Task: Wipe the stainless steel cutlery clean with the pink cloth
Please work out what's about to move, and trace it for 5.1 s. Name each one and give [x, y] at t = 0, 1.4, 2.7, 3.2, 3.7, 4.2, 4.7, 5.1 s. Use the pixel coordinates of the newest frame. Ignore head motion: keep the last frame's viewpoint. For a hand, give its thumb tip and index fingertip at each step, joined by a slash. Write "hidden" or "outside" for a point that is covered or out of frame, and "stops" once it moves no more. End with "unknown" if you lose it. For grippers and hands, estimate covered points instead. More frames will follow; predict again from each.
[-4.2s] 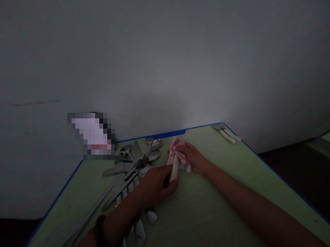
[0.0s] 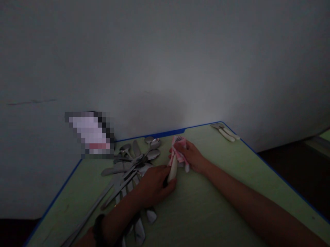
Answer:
right hand: [177, 145]/[174, 148] [183, 137]/[177, 143] stops

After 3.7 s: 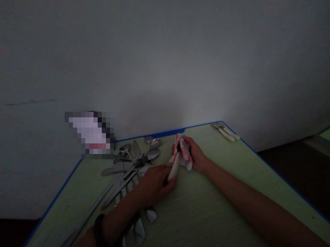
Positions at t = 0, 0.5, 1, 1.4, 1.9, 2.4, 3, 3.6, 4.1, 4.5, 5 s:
pink and white cloth: [182, 150] [182, 151] [182, 151] [181, 151] [182, 151] [182, 151] [183, 150] [177, 150] [175, 148] [174, 151] [177, 145]
left hand: [175, 179]/[173, 180] [175, 179]/[172, 181] [175, 178]/[173, 180] [175, 179]/[173, 179] [175, 179]/[172, 181] [175, 179]/[172, 181] [175, 173]/[173, 180] [173, 169]/[169, 183] [174, 172]/[169, 183] stops
right hand: [182, 137]/[177, 145] [181, 137]/[176, 145] [182, 136]/[175, 147] [182, 137]/[176, 146] [181, 138]/[176, 147] [181, 137]/[176, 147] [186, 134]/[178, 142] [178, 142]/[175, 143] [182, 137]/[179, 139] [176, 144]/[174, 143] [185, 134]/[180, 137]

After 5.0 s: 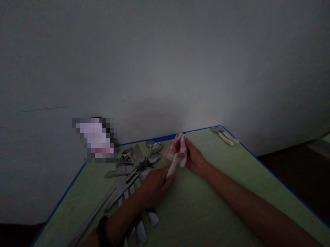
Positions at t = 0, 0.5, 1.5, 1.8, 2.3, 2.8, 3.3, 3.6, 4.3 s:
fork with cream handle: [174, 161] [171, 165] [169, 167] [169, 168] stops
left hand: [174, 175]/[174, 179] [174, 173]/[167, 186] [172, 174]/[175, 162] [172, 175]/[175, 163] [173, 177]/[177, 165] stops
right hand: [185, 138]/[180, 141] [178, 147]/[175, 148] [175, 150]/[172, 149] [176, 149]/[173, 148] [177, 152]/[176, 150] stops

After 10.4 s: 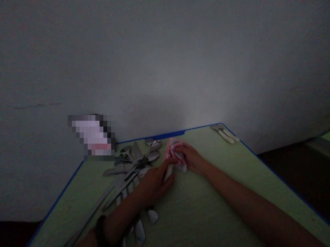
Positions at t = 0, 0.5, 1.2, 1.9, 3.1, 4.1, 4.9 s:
fork with cream handle: [170, 167] [170, 168] [168, 165] [169, 165] [173, 161] stops
left hand: [174, 176]/[177, 162] [174, 175]/[177, 163] [172, 171]/[168, 149] [172, 173]/[177, 161] [174, 177]/[181, 176] [174, 176]/[179, 179] [173, 177]/[182, 173]
right hand: [175, 150]/[175, 149] [176, 150]/[175, 149] [180, 141]/[176, 142] [178, 143]/[175, 147] [176, 148]/[175, 146] [181, 147]/[174, 144] [176, 146]/[172, 146]

